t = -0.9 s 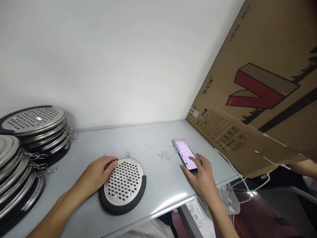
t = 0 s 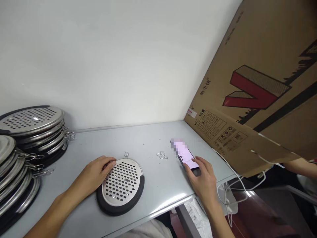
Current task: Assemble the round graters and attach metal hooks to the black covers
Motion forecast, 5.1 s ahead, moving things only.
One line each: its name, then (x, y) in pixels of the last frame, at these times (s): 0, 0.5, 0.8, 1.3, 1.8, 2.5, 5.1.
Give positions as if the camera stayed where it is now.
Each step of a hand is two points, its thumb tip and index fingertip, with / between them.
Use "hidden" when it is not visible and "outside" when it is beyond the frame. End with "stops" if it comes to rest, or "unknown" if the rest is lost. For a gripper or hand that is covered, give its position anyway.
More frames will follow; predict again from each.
perforated steel lid: (122, 182) (122, 182) (122, 182) (122, 182) (122, 182) (122, 182) (117, 167)
left hand: (115, 162)/(117, 162) (115, 162)/(117, 162) (115, 162)/(117, 162) (115, 162)/(117, 162) (115, 162)/(117, 162) (114, 162)/(115, 168) (122, 170)/(120, 171)
right hand: (188, 165)/(192, 161) (200, 173)/(199, 163) (202, 172)/(200, 164) (183, 164)/(189, 153) (182, 164)/(194, 151) (178, 153)/(184, 141) (122, 166)/(119, 166)

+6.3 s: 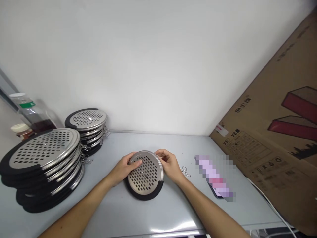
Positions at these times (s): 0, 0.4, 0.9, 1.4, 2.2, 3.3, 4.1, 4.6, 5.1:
black round cover: (144, 180) (144, 190) (139, 186) (140, 187) (146, 184) (143, 195) stops
perforated steel lid: (146, 173) (145, 183) (141, 179) (142, 180) (148, 176) (163, 145) (160, 147) stops
pale green metal tray: hidden hidden hidden hidden hidden hidden (156, 148) (152, 155) (152, 157)
small metal hook: hidden (156, 157) (157, 160) hidden hidden (145, 164) stops
left hand: (143, 161)/(145, 155) (146, 174)/(148, 162) (141, 161)/(142, 161) (141, 161)/(142, 162) (143, 164)/(143, 159) (140, 169)/(142, 169) (149, 159)/(156, 143) (156, 173)/(156, 149) (156, 173)/(155, 149)
right hand: (155, 156)/(154, 155) (157, 154)/(155, 153) (162, 158)/(162, 159) (181, 171)/(177, 168) (150, 165)/(150, 161) (169, 144)/(168, 140) (157, 155)/(160, 137) (163, 158)/(160, 138) (162, 163)/(159, 139)

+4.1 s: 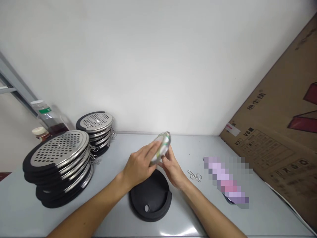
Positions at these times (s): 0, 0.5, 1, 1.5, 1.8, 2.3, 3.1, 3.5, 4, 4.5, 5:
perforated steel lid: (164, 148) (166, 149) (166, 150) (165, 151) (165, 151) (164, 151) (157, 164) (156, 164) (162, 154) (166, 149) (172, 146)
pale green metal tray: (160, 149) (156, 156) (156, 157) (155, 159) (155, 160) (155, 158) (151, 165) (150, 165) (137, 154) (137, 151) (132, 155)
floral perforated disc: hidden hidden hidden hidden hidden hidden hidden hidden (157, 158) (163, 150) (170, 148)
left hand: (154, 160)/(160, 144) (161, 174)/(161, 150) (161, 174)/(159, 150) (158, 172)/(159, 150) (157, 171)/(158, 149) (159, 170)/(159, 149) (155, 161)/(155, 145) (152, 159)/(153, 145) (129, 140)/(139, 143) (128, 142)/(132, 139) (126, 147)/(127, 142)
right hand: (161, 156)/(164, 138) (167, 159)/(164, 139) (167, 164)/(164, 140) (164, 163)/(163, 141) (163, 163)/(163, 141) (169, 155)/(163, 140) (154, 176)/(158, 143) (152, 178)/(157, 145) (171, 150)/(164, 141) (177, 145)/(170, 140) (181, 144)/(177, 140)

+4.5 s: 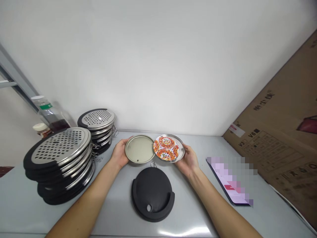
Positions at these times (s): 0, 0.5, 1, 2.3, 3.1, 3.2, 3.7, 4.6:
perforated steel lid: (169, 148) (175, 146) (165, 150) (163, 150) (163, 151) (164, 151) (164, 151) (167, 147)
pale green metal tray: (140, 149) (134, 153) (132, 155) stops
floral perforated disc: (166, 149) (172, 147) (162, 152) (160, 153) (161, 155) (161, 154) (160, 153) (163, 150)
left hand: (131, 140)/(135, 137) (128, 145)/(129, 140) (157, 164)/(156, 145) (157, 168)/(158, 146) (158, 168)/(158, 146) (158, 168)/(157, 146) (159, 166)/(158, 149) (155, 162)/(159, 152)
right hand: (181, 145)/(174, 140) (185, 144)/(180, 139) (174, 146)/(169, 142) (174, 147)/(167, 143) (167, 151)/(165, 144) (167, 151)/(165, 144) (167, 150)/(165, 144) (171, 149)/(170, 142)

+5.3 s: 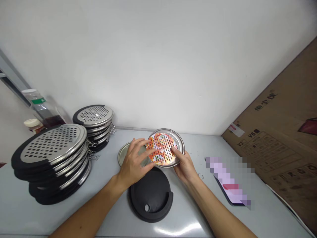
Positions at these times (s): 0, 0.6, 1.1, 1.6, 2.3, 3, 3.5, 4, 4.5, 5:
black round cover: (151, 194) (151, 194) (151, 194) (151, 194) (150, 200) (152, 204) (153, 204) (155, 206) stops
perforated steel lid: (166, 147) (169, 145) (170, 142) (167, 143) stops
pale green metal tray: (128, 156) (128, 156) (128, 156) (128, 156) (132, 159) (132, 162) (133, 159) stops
floral perforated disc: (161, 149) (136, 138) (136, 139) (136, 136) stops
small metal hook: hidden (152, 164) (152, 164) (152, 164) (152, 164) (157, 170) (161, 173) (166, 174) (169, 173) (169, 173)
left hand: (153, 160)/(157, 150) (131, 137)/(132, 138) (132, 138)/(132, 139) (135, 147)/(135, 140) (132, 159)/(132, 144) (131, 168)/(133, 148) (150, 161)/(152, 156) (161, 186)/(160, 182) (160, 183)/(163, 178) (161, 178)/(162, 176)
right hand: (172, 146)/(168, 142) (178, 144)/(176, 141) (178, 145)/(180, 138) (170, 154)/(171, 144) (158, 176)/(156, 173) (163, 170)/(154, 169) (167, 175)/(155, 174) (171, 175)/(166, 175) (171, 167)/(168, 162) (171, 152)/(169, 153)

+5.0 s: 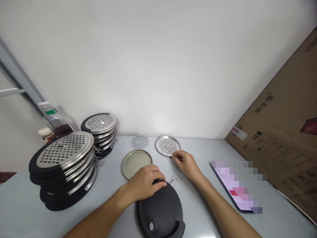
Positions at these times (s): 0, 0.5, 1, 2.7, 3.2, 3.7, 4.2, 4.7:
black round cover: (160, 211) (166, 237) stops
round steel grater with black cover: (62, 150) (62, 150) (66, 152) (163, 193) (163, 201) stops
left hand: (165, 183)/(166, 182) (110, 147)/(105, 135) (60, 171)/(55, 149) unknown
right hand: (174, 157)/(172, 158) (167, 163)/(166, 166) (164, 166)/(162, 169) (163, 173)/(162, 170) (160, 180)/(166, 179) (245, 186)/(245, 178) (235, 203)/(245, 189) (235, 203)/(242, 189)

